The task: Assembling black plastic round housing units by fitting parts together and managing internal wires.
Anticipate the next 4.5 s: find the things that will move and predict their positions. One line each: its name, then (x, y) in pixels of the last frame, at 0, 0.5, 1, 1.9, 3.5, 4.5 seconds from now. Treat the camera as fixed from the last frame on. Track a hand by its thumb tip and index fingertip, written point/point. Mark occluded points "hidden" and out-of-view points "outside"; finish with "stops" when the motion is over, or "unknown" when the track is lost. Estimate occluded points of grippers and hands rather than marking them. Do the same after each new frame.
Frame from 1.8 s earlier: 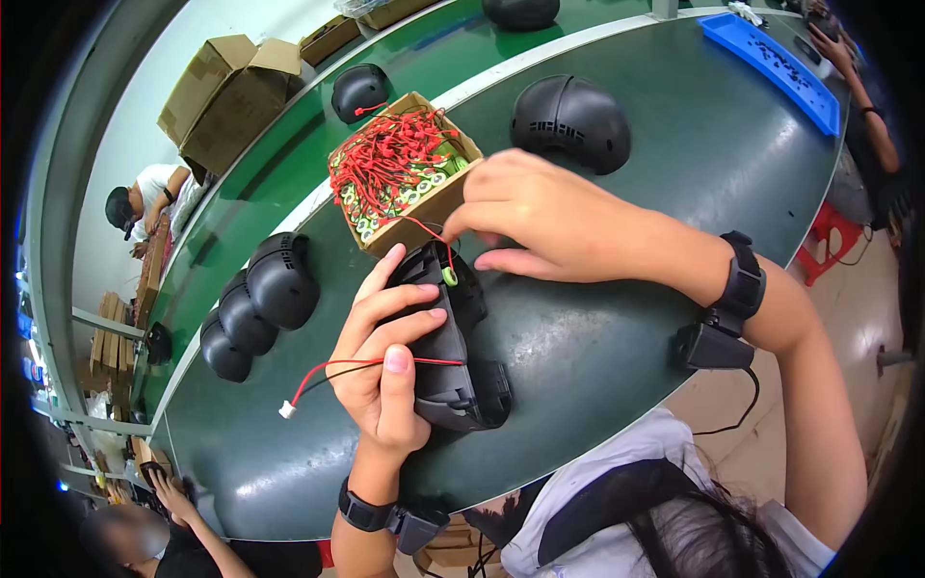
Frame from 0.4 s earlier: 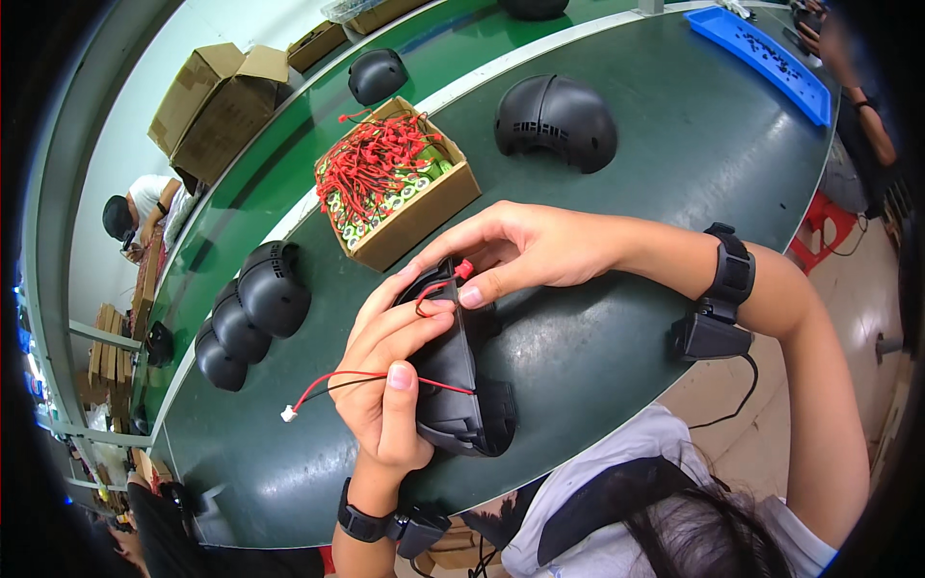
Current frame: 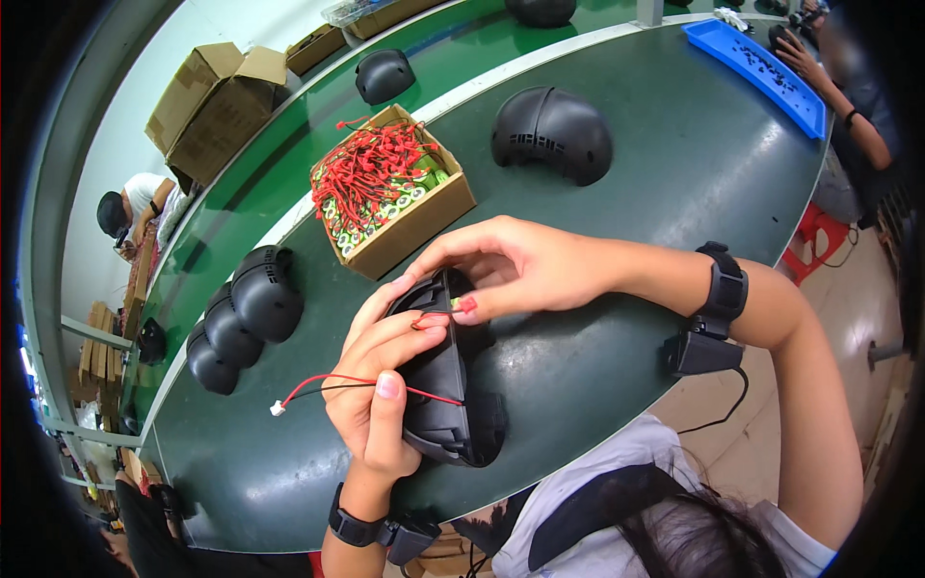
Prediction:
black housing half with wires: (451, 379) (436, 354) (413, 353) (412, 343) (449, 369) (443, 30)
black housing cover half: (552, 133) (527, 129) (456, 320) (428, 344) (484, 356) (498, 32)
left hand: (393, 374)/(436, 330) (385, 363)/(412, 317) (346, 343)/(371, 310) (353, 331)/(378, 303) (389, 382)/(425, 337) (411, 389)/(380, 299)
right hand: (453, 323)/(407, 291) (518, 149)/(516, 79) (534, 333)/(407, 242) (484, 324)/(404, 219) (462, 308)/(401, 272) (490, 20)/(493, 15)

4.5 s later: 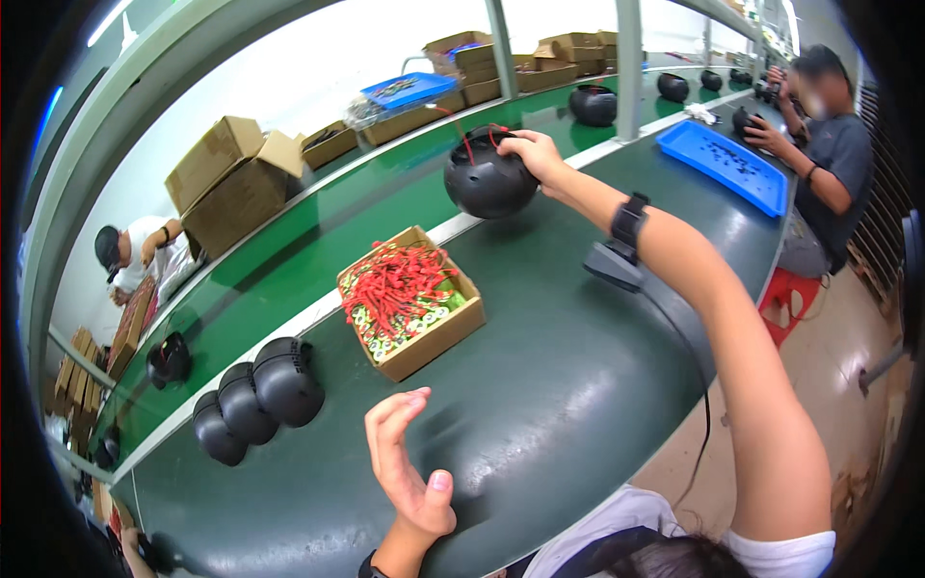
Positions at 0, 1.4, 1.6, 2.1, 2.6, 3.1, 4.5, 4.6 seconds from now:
black housing half with wires: (471, 179) (501, 153) stops
black housing cover half: (509, 176) (528, 152) stops
black housing cover half: (593, 104) (512, 148) (517, 201) (515, 225) (513, 259) stops
black housing half with wires: (171, 358) (171, 358) (171, 358) (171, 358) (200, 339) (200, 322) (443, 437) (442, 438)
left hand: (445, 469)/(412, 399) (445, 435)/(449, 417) (439, 415)/(446, 409) (486, 414)/(474, 427) (452, 439)/(445, 420) (460, 390)/(459, 396) (413, 439)/(434, 414) (420, 441)/(434, 418)
right hand: (494, 152)/(495, 145) (512, 140)/(511, 120) (514, 189)/(518, 159) (169, 340)/(174, 306) (217, 345)/(215, 351) (201, 288)/(203, 278) (493, 436)/(497, 424) (485, 436)/(490, 422)

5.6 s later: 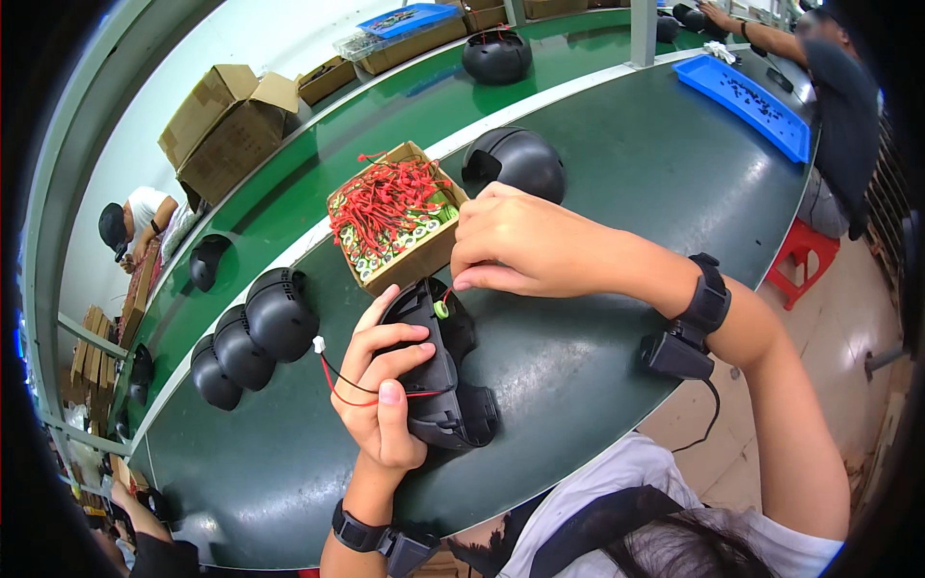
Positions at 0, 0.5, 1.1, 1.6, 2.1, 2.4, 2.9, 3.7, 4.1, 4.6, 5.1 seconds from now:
black housing cover half: (517, 163) (517, 163) (517, 163) (517, 163) (517, 163) (515, 169) (521, 181) (507, 360) (505, 361) (506, 368) (508, 371)
black housing half with wires: (441, 368) (466, 398) (461, 384) (453, 381) (452, 382) (461, 376) (427, 372) (437, 383) stops
left hand: (396, 378)/(432, 351) (426, 384)/(458, 344) (414, 383)/(445, 337) (399, 375)/(436, 332) (401, 381)/(439, 333) (412, 375)/(445, 329) (378, 366)/(404, 322) (403, 369)/(428, 323) (405, 371)/(435, 331) (403, 378)/(444, 340) (402, 379)/(422, 307)
right hand: (467, 298)/(471, 283) (470, 334)/(461, 319) (455, 309)/(410, 269) (455, 323)/(426, 297) (452, 323)/(433, 295) (491, 169)/(506, 129) (518, 146)/(487, 116) (451, 291)/(443, 270) (445, 288)/(427, 286) (454, 292)/(419, 298) (463, 314)/(428, 297)

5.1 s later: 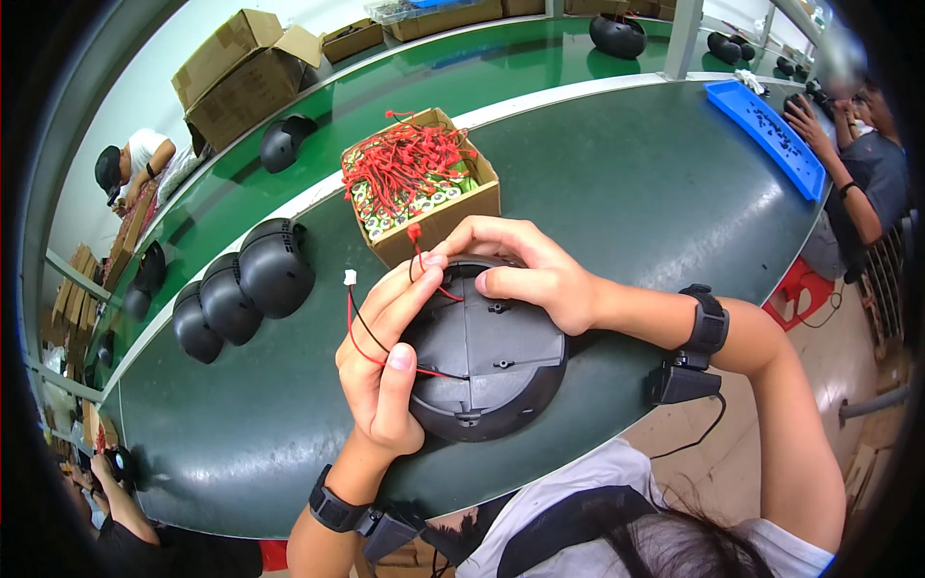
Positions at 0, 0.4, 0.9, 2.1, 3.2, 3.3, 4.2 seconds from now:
black housing cover half: (516, 351) (517, 350) (555, 279) (471, 67) (543, 37) stops
black housing half with wires: (439, 355) (430, 348) (467, 278) (439, 67) (523, 39) stops
black housing cover half: (285, 143) (285, 143) (285, 143) (285, 143) (324, 83) (322, 80) (165, 294)
left hand: (407, 346)/(437, 272) (427, 385)/(351, 226) (327, 339)/(315, 249) (418, 329)/(422, 349) (438, 339)/(435, 347) (438, 337)/(436, 346) (462, 301)/(453, 313)
right hand: (476, 286)/(441, 264) (479, 280)/(436, 260) (534, 200)/(476, 194) (483, 39)/(495, 41) (377, 67)/(379, 76) (378, 64)/(386, 70) (312, 214)/(292, 187)

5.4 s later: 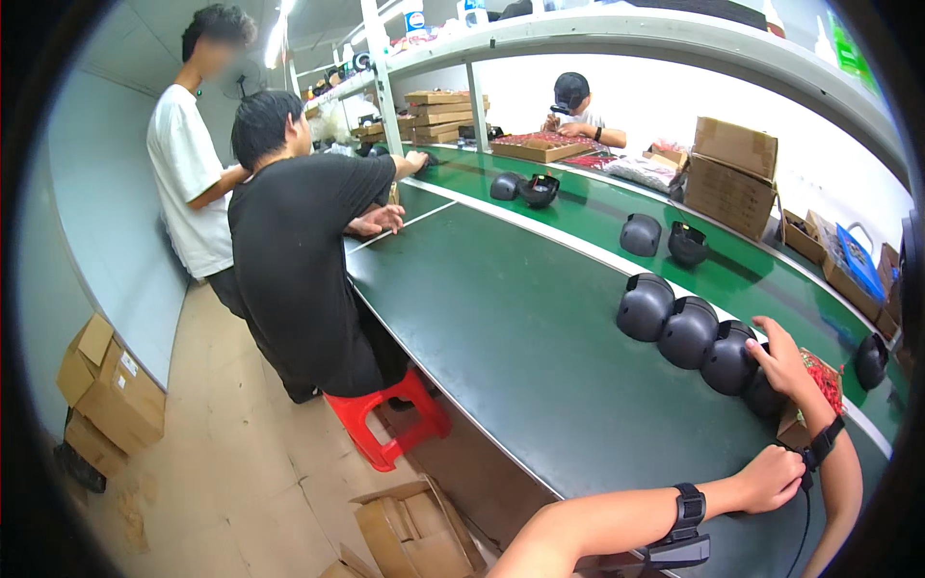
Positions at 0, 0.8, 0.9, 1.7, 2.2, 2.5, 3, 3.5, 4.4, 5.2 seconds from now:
black housing half with wires: (688, 243) (688, 243) (688, 243) (712, 256) (819, 302) (821, 461) (819, 471) (817, 472) (827, 475) (832, 488)
left hand: (794, 481)/(788, 479) (776, 502)/(779, 492) (776, 505)/(779, 494) (796, 475)/(794, 434) (776, 416)/(777, 399) (781, 417)/(787, 391) (784, 486)/(790, 459) (786, 485)/(790, 452) (797, 485)/(795, 454) (795, 496)/(800, 468)
right hand: (750, 344)/(758, 321) (659, 337)/(656, 289) (660, 337)/(660, 291) (709, 288)/(715, 275) (808, 304)/(817, 319) (785, 488)/(791, 502) (818, 462)/(816, 463) (818, 454)/(818, 447) (788, 488)/(793, 487) (810, 479)/(808, 479)

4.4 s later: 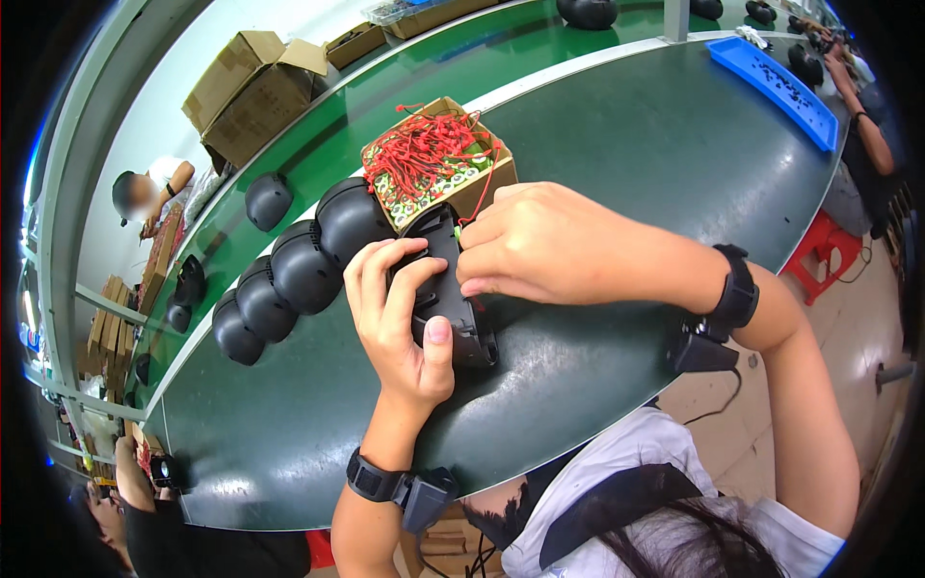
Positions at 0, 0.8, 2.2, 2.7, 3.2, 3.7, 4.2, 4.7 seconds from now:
black housing half with wires: (451, 289) (467, 313) (490, 328) (472, 310) (454, 296) (395, 321) (448, 299) (433, 329)
black housing cover half: (267, 199) (267, 199) (267, 199) (267, 199) (267, 199) (267, 199) (427, 81) (519, 61)
left hand: (457, 313)/(436, 267) (481, 316)/(460, 269) (464, 303)/(495, 262) (410, 290)/(448, 256) (395, 282)/(439, 250) (430, 291)/(443, 262) (460, 277)/(457, 248) (433, 264)/(446, 246)
right hand: (477, 300)/(491, 281) (465, 287)/(476, 276) (484, 266)/(477, 237) (463, 245)/(427, 226) (456, 233)/(434, 203) (290, 127)/(296, 96) (353, 109)/(357, 100) (505, 12)/(478, 4)

